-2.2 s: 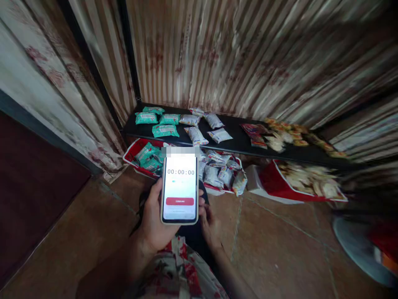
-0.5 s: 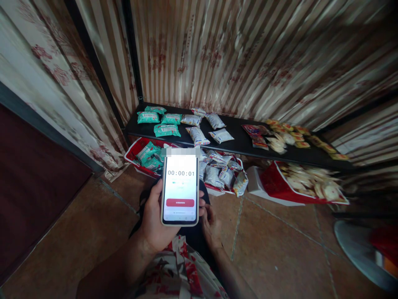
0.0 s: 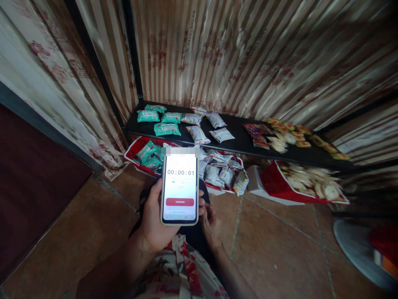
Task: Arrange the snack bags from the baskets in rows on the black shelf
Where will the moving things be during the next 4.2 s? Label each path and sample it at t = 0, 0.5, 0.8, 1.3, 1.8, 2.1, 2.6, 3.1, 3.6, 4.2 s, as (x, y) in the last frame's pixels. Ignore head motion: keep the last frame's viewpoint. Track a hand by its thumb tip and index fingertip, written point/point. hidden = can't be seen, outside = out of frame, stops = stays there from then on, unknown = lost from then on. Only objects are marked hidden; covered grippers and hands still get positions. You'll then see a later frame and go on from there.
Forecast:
smartphone with timer screen: (180, 187) (180, 187) (180, 187) (179, 187) (178, 183) (176, 174) (183, 152) (180, 93) outside hidden
left hand: (165, 179)/(189, 178) (165, 179)/(189, 177) (165, 179)/(190, 178) (165, 179)/(189, 177) (164, 176)/(188, 175) (162, 168)/(185, 165) (160, 142)/(196, 140) (146, 79)/(203, 80) outside unknown
right hand: (202, 208)/(201, 205) (203, 207)/(200, 206) (202, 207)/(200, 206) (203, 208)/(200, 206) (204, 207)/(200, 207) (202, 202)/(201, 200) (197, 189)/(201, 192) (198, 149)/(206, 157) (188, 89)/(199, 102) unknown

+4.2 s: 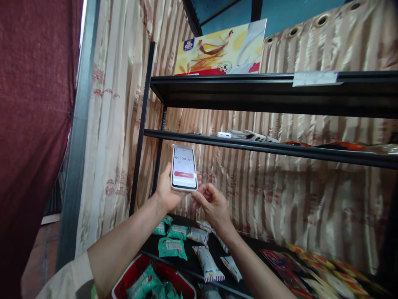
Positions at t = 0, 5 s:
left hand: (170, 163)/(192, 165) outside
right hand: (192, 191)/(198, 198) outside

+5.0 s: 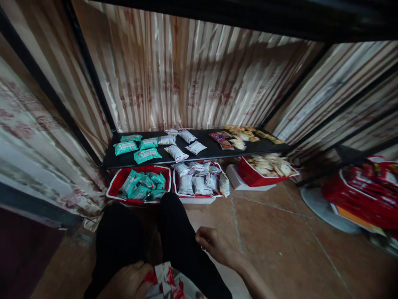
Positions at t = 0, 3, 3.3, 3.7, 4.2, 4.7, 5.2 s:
left hand: (150, 284)/(156, 284) (137, 225)/(144, 225) (125, 204)/(131, 202) (123, 172)/(126, 169) (126, 143)/(128, 140) stops

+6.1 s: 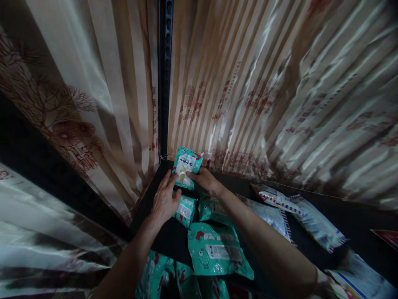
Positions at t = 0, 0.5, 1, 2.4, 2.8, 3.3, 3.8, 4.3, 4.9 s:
teal snack bag: (187, 168) (180, 159) (175, 153) stops
teal snack bag: (183, 210) (183, 210) (183, 210) (167, 203) (173, 195) (173, 188) (172, 177) (172, 164) (168, 160)
left hand: (178, 189)/(177, 174) (180, 192)/(178, 184) (180, 192)/(178, 186) unknown

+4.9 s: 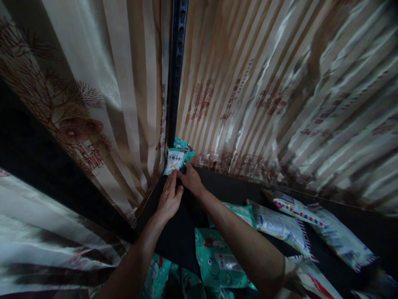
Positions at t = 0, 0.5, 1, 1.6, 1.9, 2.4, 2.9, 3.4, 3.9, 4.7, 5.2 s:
teal snack bag: (239, 216) (239, 216) (239, 216) (239, 216) (239, 216) (222, 201) (192, 203) (179, 185) (173, 172) (172, 169) (173, 172)
left hand: (181, 187)/(178, 172) (180, 186)/(178, 173) (180, 197)/(185, 193) (200, 247)/(205, 244) (195, 243)/(202, 243) (194, 225)/(198, 219) (188, 206)/(188, 198) unknown
right hand: (176, 171)/(182, 162) (187, 173)/(186, 165) (201, 194)/(195, 189) outside/(228, 264) (240, 257)/(234, 231) (227, 214)/(225, 193) (200, 206)/(195, 198) (178, 194)/(181, 187) (173, 181)/(176, 174) (172, 180)/(176, 174) (179, 186)/(186, 176)

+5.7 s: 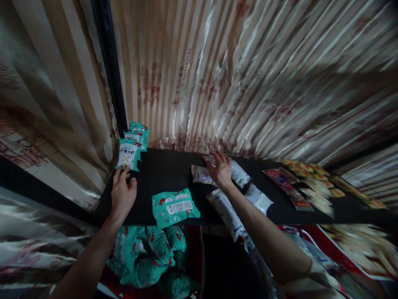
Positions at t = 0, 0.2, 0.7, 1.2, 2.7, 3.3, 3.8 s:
white and red snack bag with striped edges: (211, 160) (214, 161) (210, 151) (159, 172) (137, 178) (126, 168) (166, 161)
left hand: (133, 178)/(130, 168) (135, 182)/(133, 172) (137, 182)/(138, 173) (137, 175)/(136, 167) (134, 183)/(134, 173) (121, 173)/(121, 167) (138, 172)/(139, 167)
right hand: (208, 163)/(208, 154) (212, 167)/(211, 158) (215, 149)/(214, 146) (170, 159)/(171, 160) (141, 159)/(144, 160) (124, 183)/(130, 179) (164, 168)/(165, 167)

